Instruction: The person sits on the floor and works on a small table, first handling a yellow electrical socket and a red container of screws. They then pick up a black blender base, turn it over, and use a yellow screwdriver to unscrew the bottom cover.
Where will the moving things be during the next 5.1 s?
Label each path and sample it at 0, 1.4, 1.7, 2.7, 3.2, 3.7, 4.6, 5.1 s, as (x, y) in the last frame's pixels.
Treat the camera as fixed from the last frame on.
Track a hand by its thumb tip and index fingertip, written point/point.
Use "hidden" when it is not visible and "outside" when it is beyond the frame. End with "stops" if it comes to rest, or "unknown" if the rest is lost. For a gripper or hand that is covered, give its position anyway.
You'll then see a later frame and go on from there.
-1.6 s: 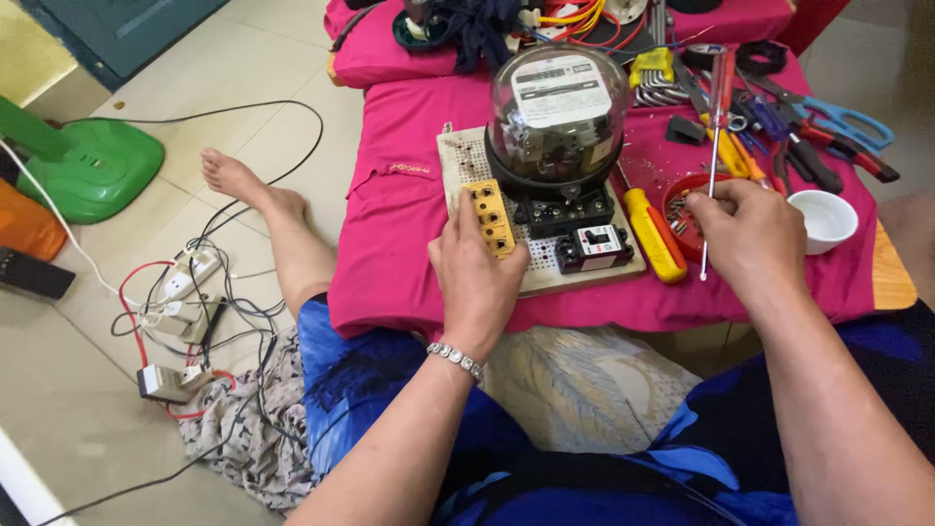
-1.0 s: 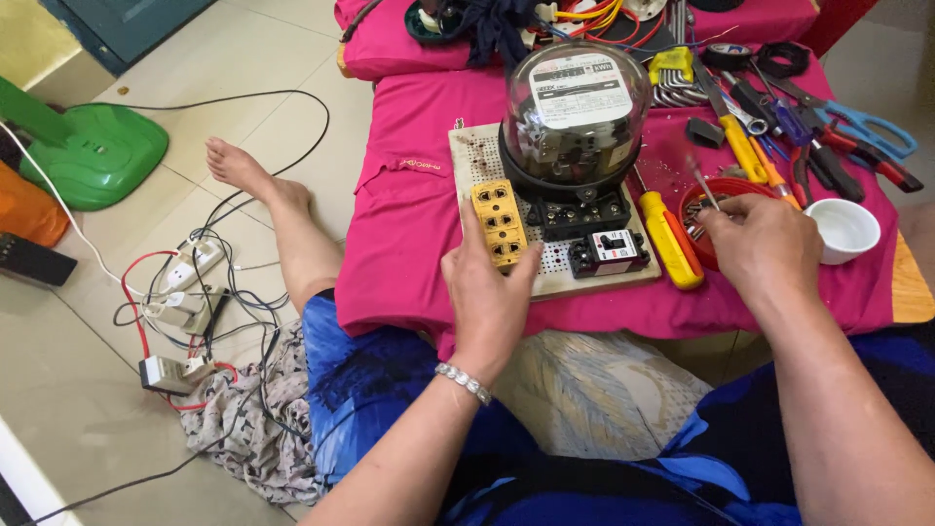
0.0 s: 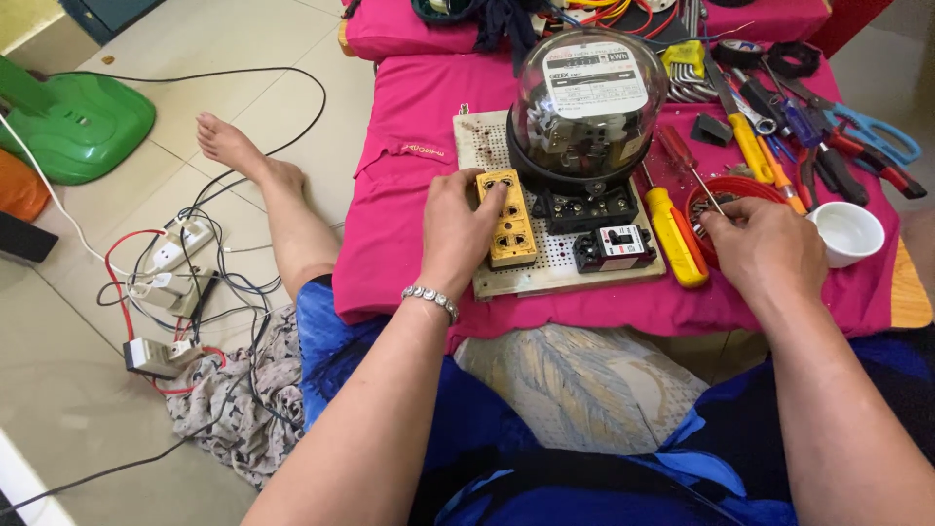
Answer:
board with electric meter, yellow socket and breaker: (570, 168) (570, 168) (570, 168) (570, 168) (567, 167) (565, 164) (560, 143) (513, 120)
left hand: (501, 188)/(475, 177) (495, 238)/(466, 236) (499, 241)/(465, 235) (483, 249)/(466, 242) (483, 243)/(465, 242) (458, 211)/(479, 227) (450, 188)/(449, 194) (403, 174)/(409, 171)
right hand: (709, 215)/(727, 220) (616, 193)/(617, 189) (591, 197)/(605, 193) (674, 261)/(690, 228) (666, 247)/(663, 246) (662, 242)/(654, 233) (622, 153)/(642, 188) (588, 157)/(578, 182)

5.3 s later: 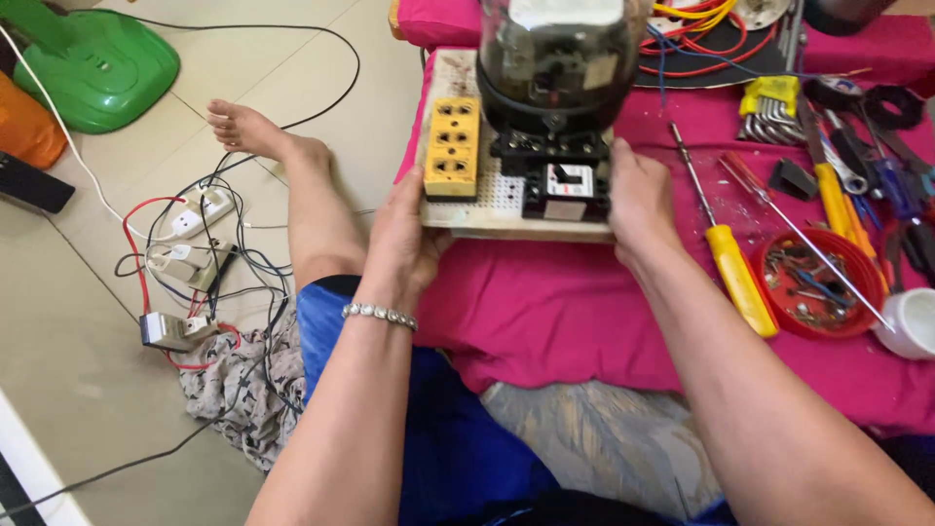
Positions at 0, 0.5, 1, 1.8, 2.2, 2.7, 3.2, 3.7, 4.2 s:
board with electric meter, yellow socket and breaker: (533, 107) (509, 98) (522, 97) (511, 109) stops
yellow-handled screwdriver: (726, 250) (726, 250) (726, 250) (726, 250) (708, 218) (712, 204) stops
round red container of screws: (818, 282) (818, 282) (818, 282) (818, 282) (818, 282) (826, 277) (764, 284) (758, 295) (732, 308)
left hand: (413, 166)/(421, 166) (398, 140)/(409, 141) (418, 145)/(419, 149) (533, 275)/(501, 232) (535, 276)/(500, 230) (533, 278)/(500, 229) (537, 274)/(505, 223) (598, 286)/(605, 239) (699, 354)/(685, 308)
right hand: (623, 147)/(605, 176) (588, 123)/(576, 156) (594, 184)/(594, 174) (726, 297)/(764, 265) (705, 256)/(732, 235) (751, 265)/(772, 244) (719, 314)/(720, 282) (833, 313)/(847, 284) (803, 323)/(801, 303)

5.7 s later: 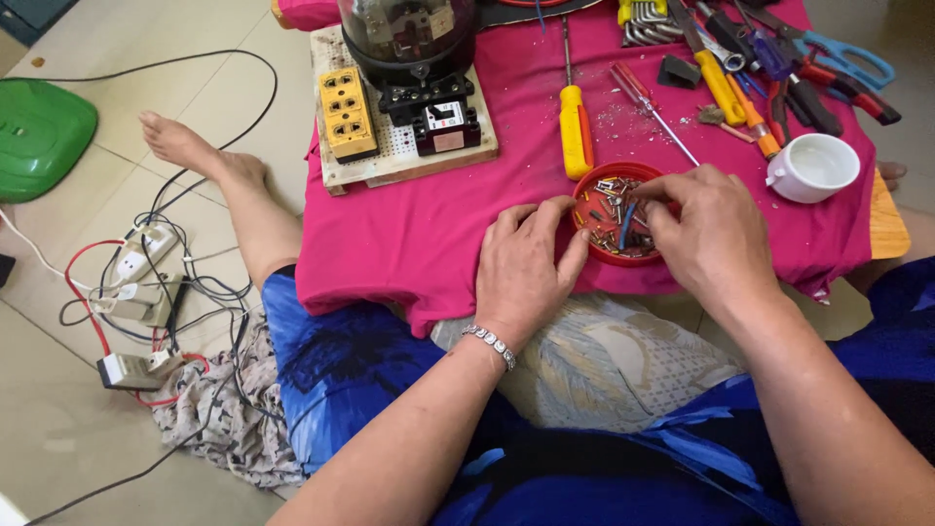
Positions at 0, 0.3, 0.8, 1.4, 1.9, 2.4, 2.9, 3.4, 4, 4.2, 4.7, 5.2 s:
left hand: (582, 235)/(566, 200) (586, 234)/(572, 201) (586, 232)/(573, 200) (587, 233)/(571, 197) (586, 233)/(569, 198) (588, 233)/(571, 196) (589, 232)/(570, 197) (585, 234)/(567, 197) (584, 236)/(573, 193) (595, 225)/(588, 190) (414, 143)/(412, 135) (410, 91)/(408, 84)
right hand: (655, 208)/(644, 198) (621, 221)/(621, 209) (636, 205)/(641, 196) (638, 202)/(638, 199) (657, 186)/(661, 185) (641, 186)/(644, 181) (653, 192)/(658, 191) (678, 189)/(685, 188) (625, 202)/(627, 205) (590, 209)/(591, 207) (622, 190)/(616, 179) (623, 196)/(614, 183)

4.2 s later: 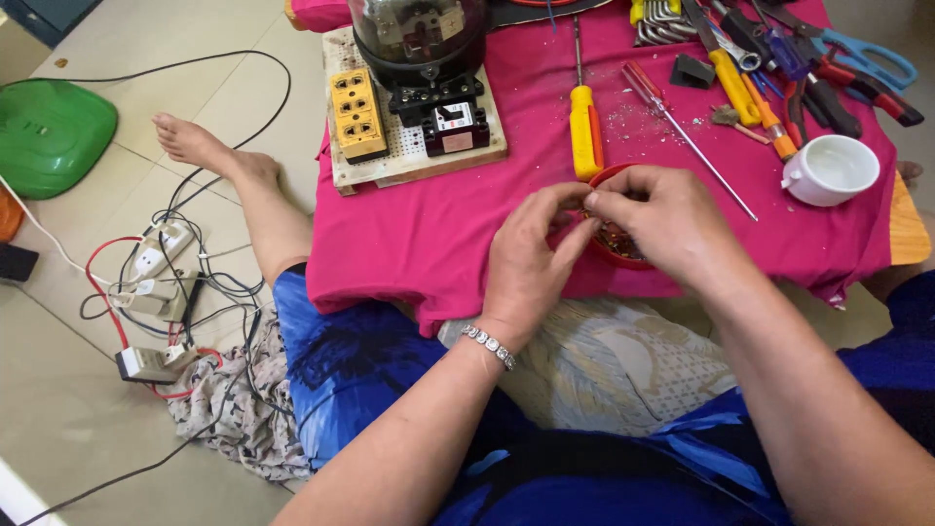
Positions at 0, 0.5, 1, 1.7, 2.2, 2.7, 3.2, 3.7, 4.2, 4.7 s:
small metal screw: hidden hidden hidden hidden hidden hidden hidden (658, 182) (640, 181) (631, 180)
left hand: (599, 225)/(592, 189) (419, 142)/(417, 134) (416, 90)/(414, 84) (435, 89)/(427, 78) (434, 84)/(430, 76) (435, 81)/(430, 72) (550, 110)/(551, 87) (653, 231)/(660, 209) (636, 176)/(633, 169) (627, 181)/(621, 174)
right hand: (594, 209)/(596, 207) (627, 191)/(620, 179) (627, 197)/(619, 183) (644, 186)/(636, 179) (640, 194)/(640, 189) (607, 201)/(616, 200) (619, 208)/(630, 209) (675, 198)/(664, 182) (652, 193)/(644, 178) (639, 198)/(641, 185)

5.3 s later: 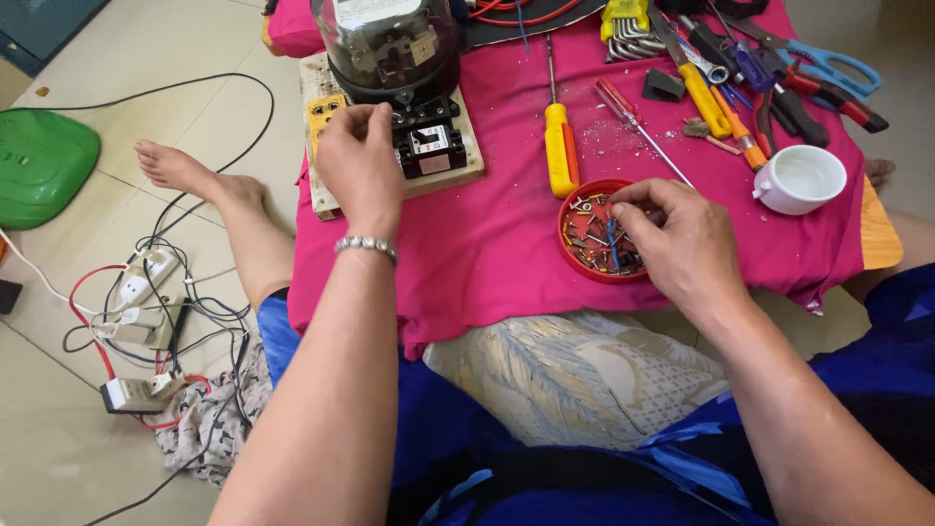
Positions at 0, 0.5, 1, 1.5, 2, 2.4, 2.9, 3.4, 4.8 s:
left hand: (385, 108)/(381, 114) (394, 112)/(390, 115) (401, 115)/(397, 112) (409, 110)/(399, 114) (405, 112)/(401, 115) (405, 112)/(403, 117) (407, 116)/(404, 116) (411, 119)/(399, 115) (406, 111)/(401, 118)
right hand: (618, 217)/(614, 205) (616, 213)/(612, 207) (612, 213)/(612, 208) (612, 214)/(611, 208) (614, 214)/(612, 210) (613, 215)/(610, 210) (654, 194)/(653, 187) (667, 203)/(671, 195) (659, 209)/(665, 206)

